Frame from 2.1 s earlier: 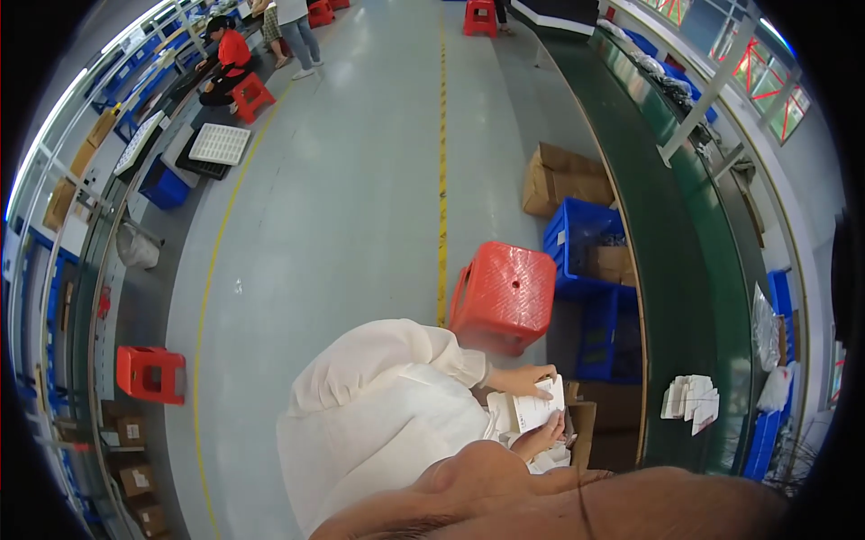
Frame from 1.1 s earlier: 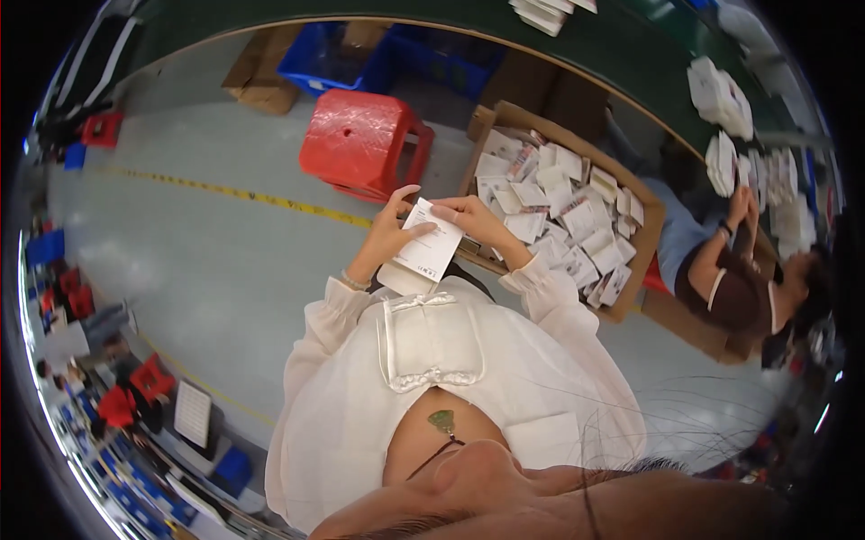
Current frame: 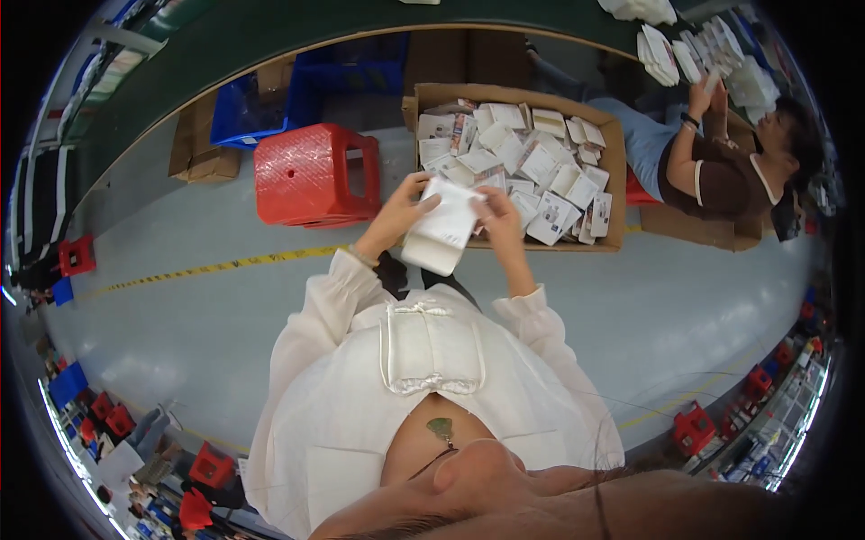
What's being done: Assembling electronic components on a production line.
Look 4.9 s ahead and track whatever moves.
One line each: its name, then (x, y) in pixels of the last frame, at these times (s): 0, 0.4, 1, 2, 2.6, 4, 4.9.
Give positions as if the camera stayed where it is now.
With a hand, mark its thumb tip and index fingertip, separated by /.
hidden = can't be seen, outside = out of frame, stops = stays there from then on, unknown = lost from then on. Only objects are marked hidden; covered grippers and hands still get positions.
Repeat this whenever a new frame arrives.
left hand: (438, 199)/(436, 178) (346, 262)/(348, 250) (240, 381)/(244, 372) (224, 428)/(228, 423) (226, 422)/(230, 421) (201, 439)/(202, 438) (202, 504)/(205, 510)
right hand: (472, 206)/(474, 189) (469, 150)/(467, 151) (265, 282)/(268, 275) (194, 342)/(193, 341) (168, 375)/(167, 373) (162, 429)/(162, 428) (173, 453)/(174, 452)

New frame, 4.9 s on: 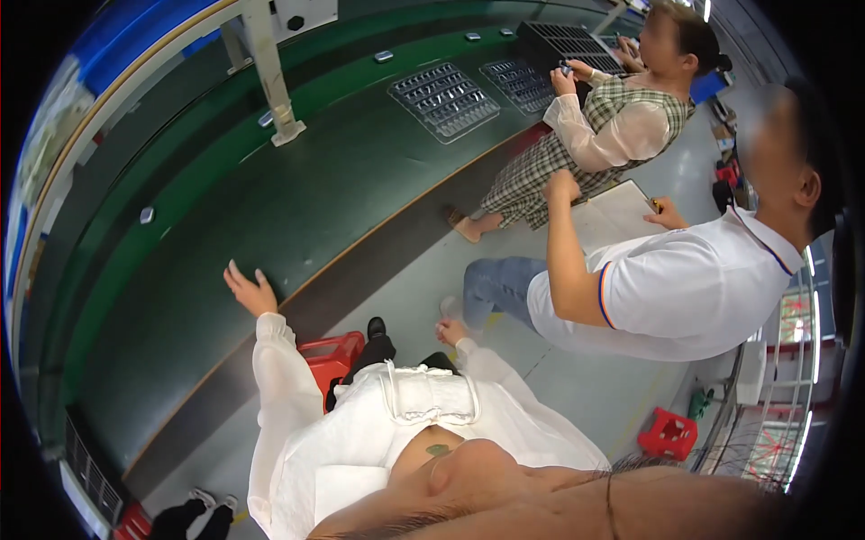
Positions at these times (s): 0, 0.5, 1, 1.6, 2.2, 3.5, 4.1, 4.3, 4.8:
left hand: (255, 271)/(230, 259) (239, 287)/(220, 284) (233, 288)/(217, 287) (237, 286)/(220, 284) (304, 182)/(276, 172) (276, 208)/(254, 205) (276, 193)/(253, 192) unknown
right hand: (435, 325)/(433, 328) (419, 328)/(421, 327) (417, 320)/(420, 321) (413, 300)/(415, 302) (393, 167)/(369, 160) (415, 136)/(406, 134) (484, 111)/(488, 103) (497, 117)/(495, 109) (474, 125)/(468, 98)

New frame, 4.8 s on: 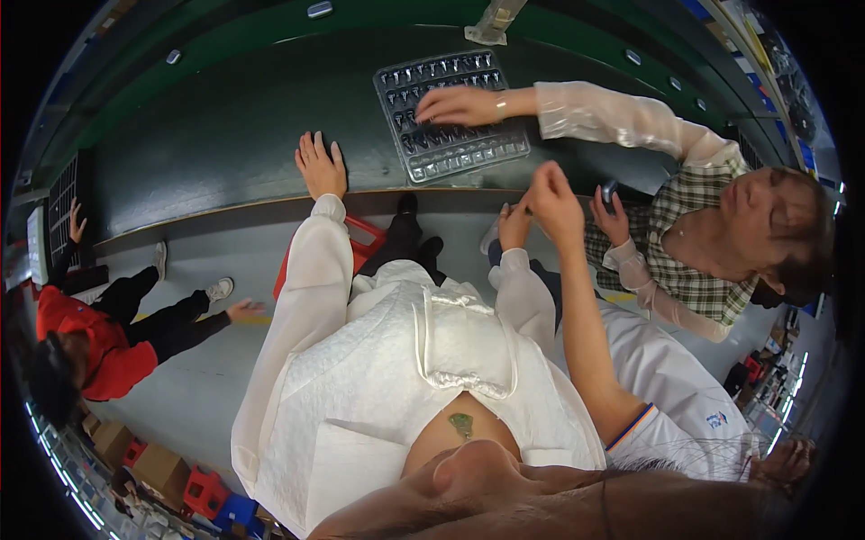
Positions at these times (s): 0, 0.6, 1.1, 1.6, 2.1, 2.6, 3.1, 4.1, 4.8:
clear plastic tray of black earbuds: (450, 115) (450, 115) (450, 115) (450, 115) (458, 114) (432, 105) (439, 108) (448, 124) (448, 127)
right hand: (523, 193)/(532, 174) (502, 205)/(540, 189) (501, 205)/(539, 192) (539, 177)/(548, 173) (522, 159)/(531, 154) (495, 152)/(501, 151) (501, 135)/(507, 140) (505, 144)/(511, 150) (502, 149)/(509, 153)

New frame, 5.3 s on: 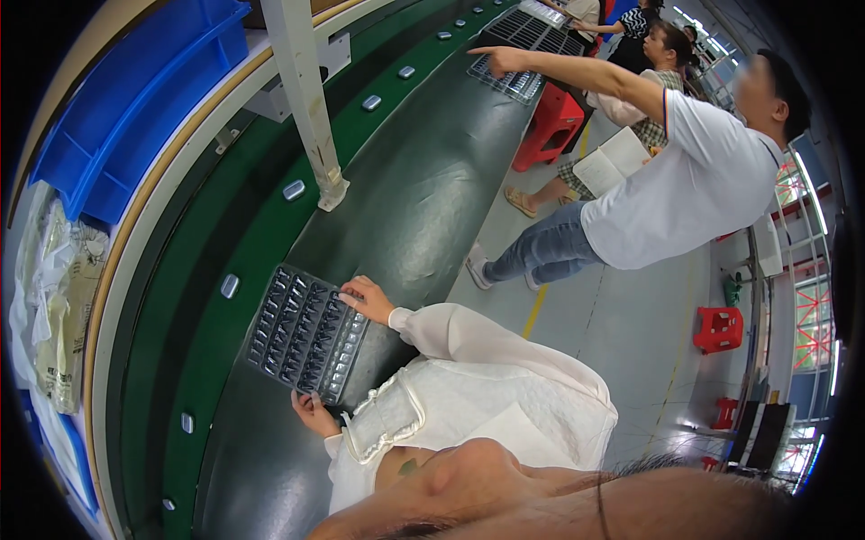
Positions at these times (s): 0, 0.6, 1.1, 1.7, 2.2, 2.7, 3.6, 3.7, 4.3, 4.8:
clear plastic tray of black earbuds: (308, 333) (304, 327) (308, 325) (273, 333) (281, 332) (285, 336) (285, 325) (280, 330) stops
left hand: (313, 391)/(292, 386) (313, 387)/(291, 383) (319, 384)/(291, 380) (294, 384)/(265, 380) (304, 382)/(278, 381) (310, 380)/(286, 381) (293, 382)/(276, 378) (286, 387)/(269, 384) stops

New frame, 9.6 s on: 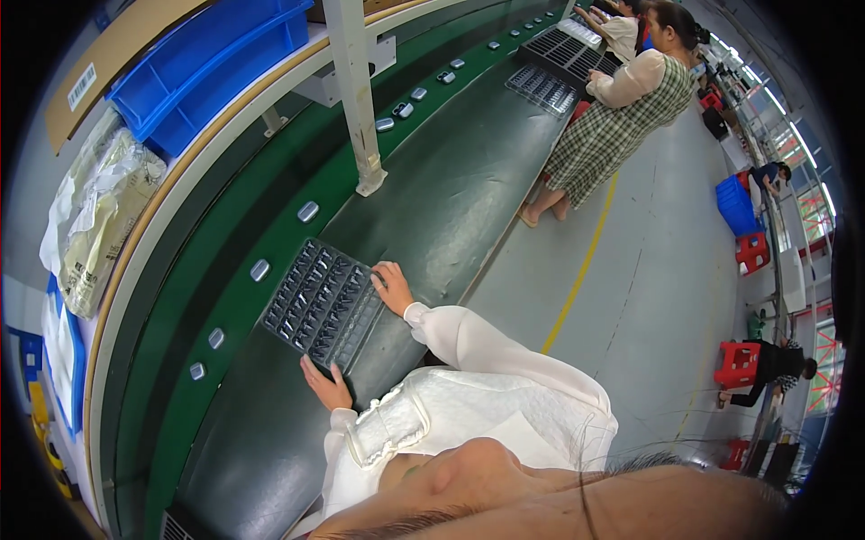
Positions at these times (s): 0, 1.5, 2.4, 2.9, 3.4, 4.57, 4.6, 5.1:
clear plastic tray of black earbuds: (322, 305) (322, 301) (351, 241) (359, 243) (360, 250) (365, 245) stops
small dark earbud charging case: (399, 108) (399, 108) (399, 108) (399, 108) (399, 108) (364, 121) stops
left hand: (331, 364)/(304, 355) (350, 367)/(319, 354) (371, 303)/(348, 288) (379, 307)/(352, 294) (386, 312)/(354, 303) stops
right hand: (373, 277)/(375, 269) (374, 271)/(376, 264) (406, 211)/(404, 209) (413, 217)/(411, 214) (407, 209)/(415, 216) (371, 131)/(374, 126) (370, 130)/(373, 126) (363, 126)/(370, 124)

